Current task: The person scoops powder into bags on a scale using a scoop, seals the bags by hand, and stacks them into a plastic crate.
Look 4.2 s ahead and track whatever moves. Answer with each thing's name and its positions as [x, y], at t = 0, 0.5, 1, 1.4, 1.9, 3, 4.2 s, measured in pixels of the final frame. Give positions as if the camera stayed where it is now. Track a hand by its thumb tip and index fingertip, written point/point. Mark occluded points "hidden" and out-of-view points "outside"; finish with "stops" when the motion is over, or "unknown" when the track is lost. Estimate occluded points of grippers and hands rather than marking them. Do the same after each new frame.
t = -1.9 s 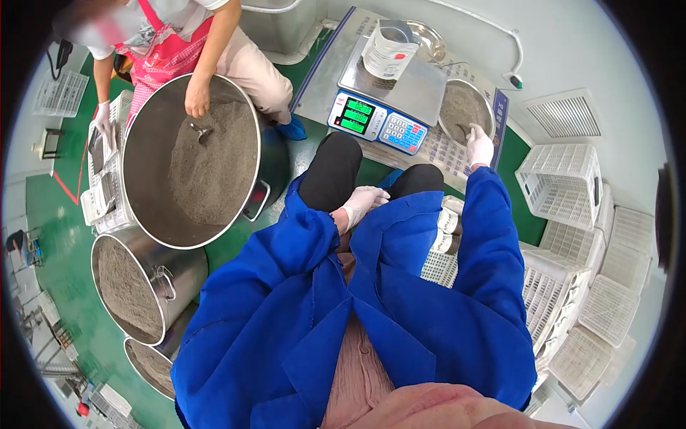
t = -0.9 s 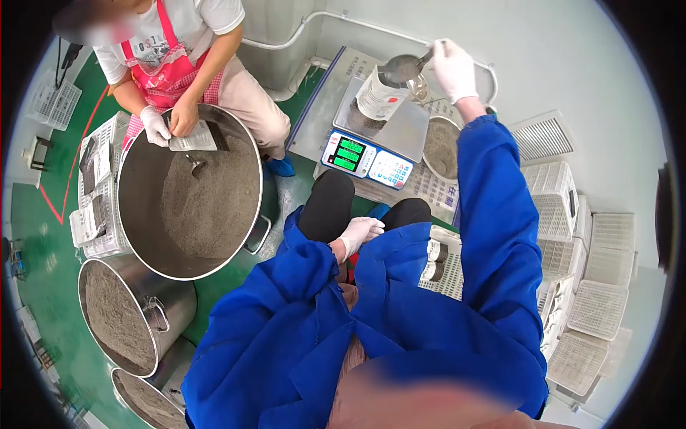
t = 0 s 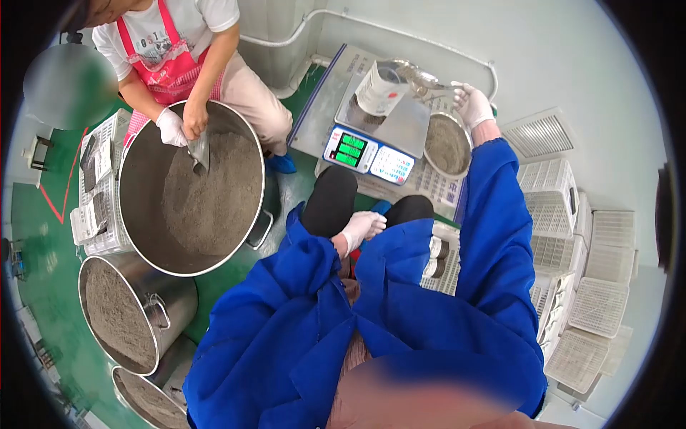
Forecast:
metal scoop: [424, 80] [455, 161] [447, 163] stops
white and brown powder pouch: [379, 92] [379, 92] [387, 82] [454, 189] [464, 250] [444, 263] [468, 283]
left hand: [376, 214]/[384, 221] [383, 181]/[388, 185] [422, 104]/[406, 102] [459, 208]/[460, 202] [465, 267]/[474, 267] [463, 283]/[470, 281] [453, 270]/[447, 273]
right hand: [464, 85]/[452, 82] [466, 150]/[465, 153] [461, 195]/[465, 186] [498, 316]/[474, 303] [486, 270]/[487, 259] [472, 296]/[475, 295] [497, 285]/[492, 280]

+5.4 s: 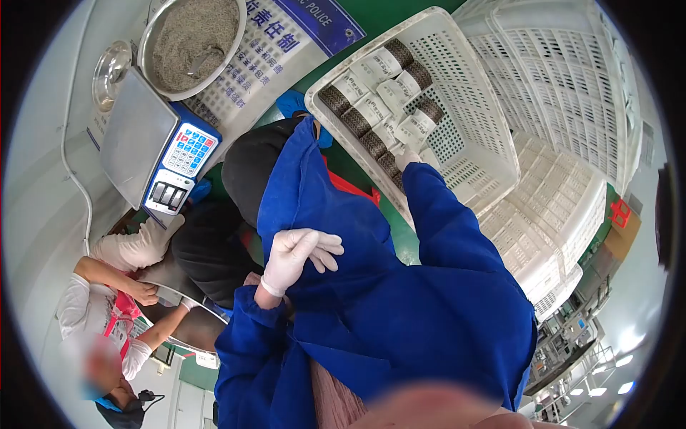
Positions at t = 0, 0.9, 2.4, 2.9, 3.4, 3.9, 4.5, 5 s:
metal scoop: [206, 57] [206, 57] [206, 57] [206, 57] [206, 57] [199, 60] [125, 89] [65, 267]
white and brown powder pouch: [419, 124] [420, 105] hidden [380, 174] stops
left hand: [314, 231]/[336, 241] [335, 219]/[353, 218] [266, 261]/[282, 257] [253, 242]/[269, 248] unknown
right hand: [399, 155]/[407, 145] [410, 110]/[429, 107] [260, 187]/[245, 171] [227, 212]/[207, 202] [187, 89]/[188, 46] [193, 71]/[193, 61] [108, 91]/[114, 75] [40, 282]/[41, 264]

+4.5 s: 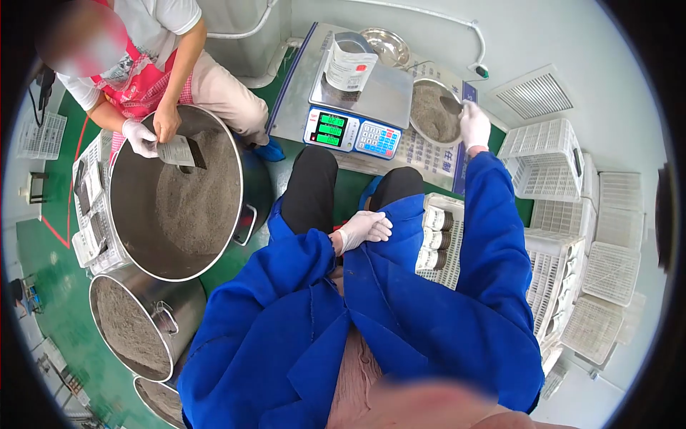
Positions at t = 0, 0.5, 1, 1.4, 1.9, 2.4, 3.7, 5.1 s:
metal scoop: [451, 105] [360, 35] [357, 42] [391, 42] [450, 125] [435, 131] stops
white and brown powder pouch: [348, 69] [348, 69] [348, 69] [348, 69] [348, 69] [341, 54] [452, 231] [443, 242]
left hand: [383, 214]/[389, 227] [382, 211]/[389, 222] [379, 209]/[387, 219] [382, 210]/[388, 220] [385, 201]/[391, 208] [388, 67]/[364, 61] [459, 247]/[476, 234] [453, 268]/[463, 267]
right hand: [467, 106]/[465, 103] [382, 3]/[382, 10] [387, 18]/[378, 28] [438, 39]/[424, 40] [456, 110]/[452, 114] [449, 164]/[454, 153] [481, 262]/[483, 256] [485, 284]/[487, 285]

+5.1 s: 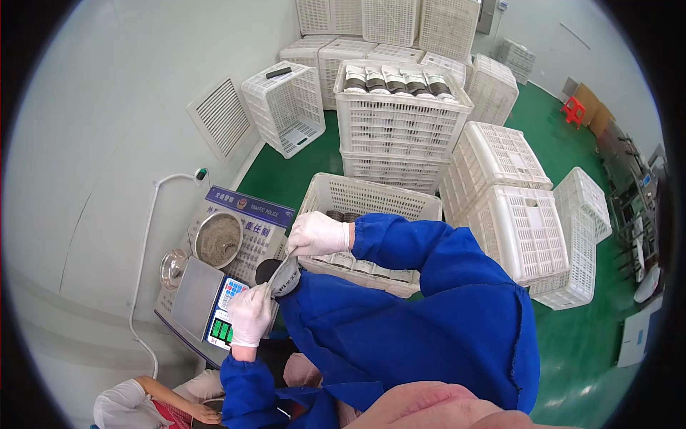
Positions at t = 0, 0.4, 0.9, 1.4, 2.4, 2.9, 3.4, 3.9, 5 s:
white and brown powder pouch: [283, 276] [288, 283] [331, 262] [382, 244] [381, 241] [384, 242] [391, 245] [391, 244] [376, 249]
left hand: [268, 294]/[266, 287] [282, 281]/[282, 275] [288, 275]/[289, 270] [301, 278]/[311, 280] [290, 280]/[302, 279] [300, 280]/[317, 285] [304, 266]/[320, 269] [306, 265]/[321, 267] [287, 287]/[304, 286]
right hand: [295, 254]/[298, 250] [291, 278]/[296, 272] [351, 245]/[350, 240] [379, 217]/[378, 223] [389, 275]/[391, 272] [386, 257]/[387, 255] [385, 251]/[392, 246] [388, 249]/[393, 238] [332, 254]/[332, 248]

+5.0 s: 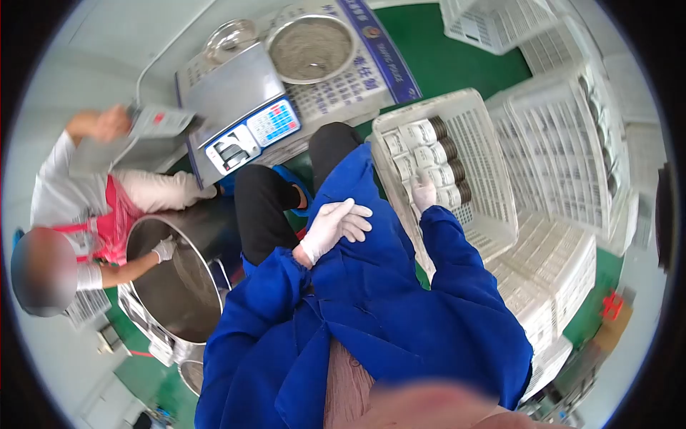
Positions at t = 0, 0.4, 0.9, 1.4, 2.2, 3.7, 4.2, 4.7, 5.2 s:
metal scoop: [319, 68] [319, 68] [310, 67] [306, 65] [316, 69] stops
white and brown powder pouch: [163, 121] [163, 121] [163, 121] [163, 121] [177, 99] [363, 191] [368, 186] [370, 192] [468, 205]
left hand: [350, 199]/[367, 214] [328, 197]/[348, 207] [313, 192]/[332, 203] [312, 191]/[332, 198] [178, 112]/[176, 114] [312, 223]/[322, 212] [314, 231]/[320, 218] [335, 236]/[340, 230] [264, 184]/[271, 181]
right hand: [411, 176]/[416, 169] [351, 92]/[361, 67] [308, 66]/[309, 60] [307, 61]/[305, 56] [300, 134]/[298, 119] [390, 216]/[371, 198] [401, 220]/[387, 215] [377, 242]/[373, 238] [515, 215]/[500, 210]

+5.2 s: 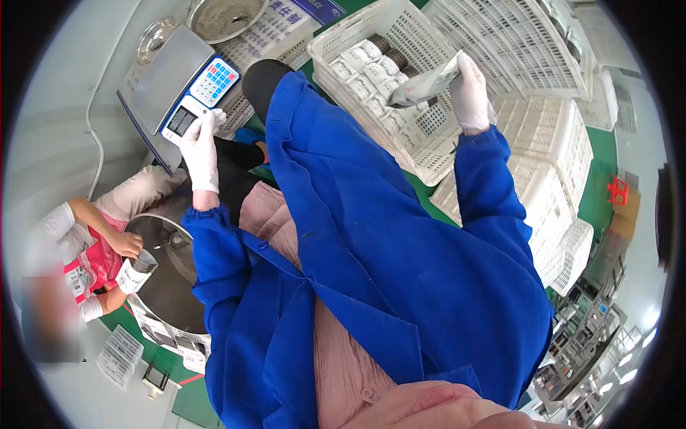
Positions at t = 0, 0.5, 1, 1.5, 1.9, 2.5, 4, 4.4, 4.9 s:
white and brown powder pouch: [426, 85] [428, 119] stops
left hand: [209, 115]/[217, 112] [256, 130]/[263, 128] [277, 145]/[288, 145] [255, 185]/[255, 185] [180, 248]/[178, 242] [191, 253]/[187, 247] [203, 263]/[201, 257] [194, 262]/[192, 255] [213, 234]/[209, 227]
right hand: [464, 54]/[447, 55] [431, 130]/[432, 119] [402, 115]/[402, 114] [243, 141]/[247, 140] [261, 154]/[266, 154] [269, 152]/[276, 151] [268, 161]/[275, 158] [261, 158]/[269, 154] [249, 146]/[258, 140]

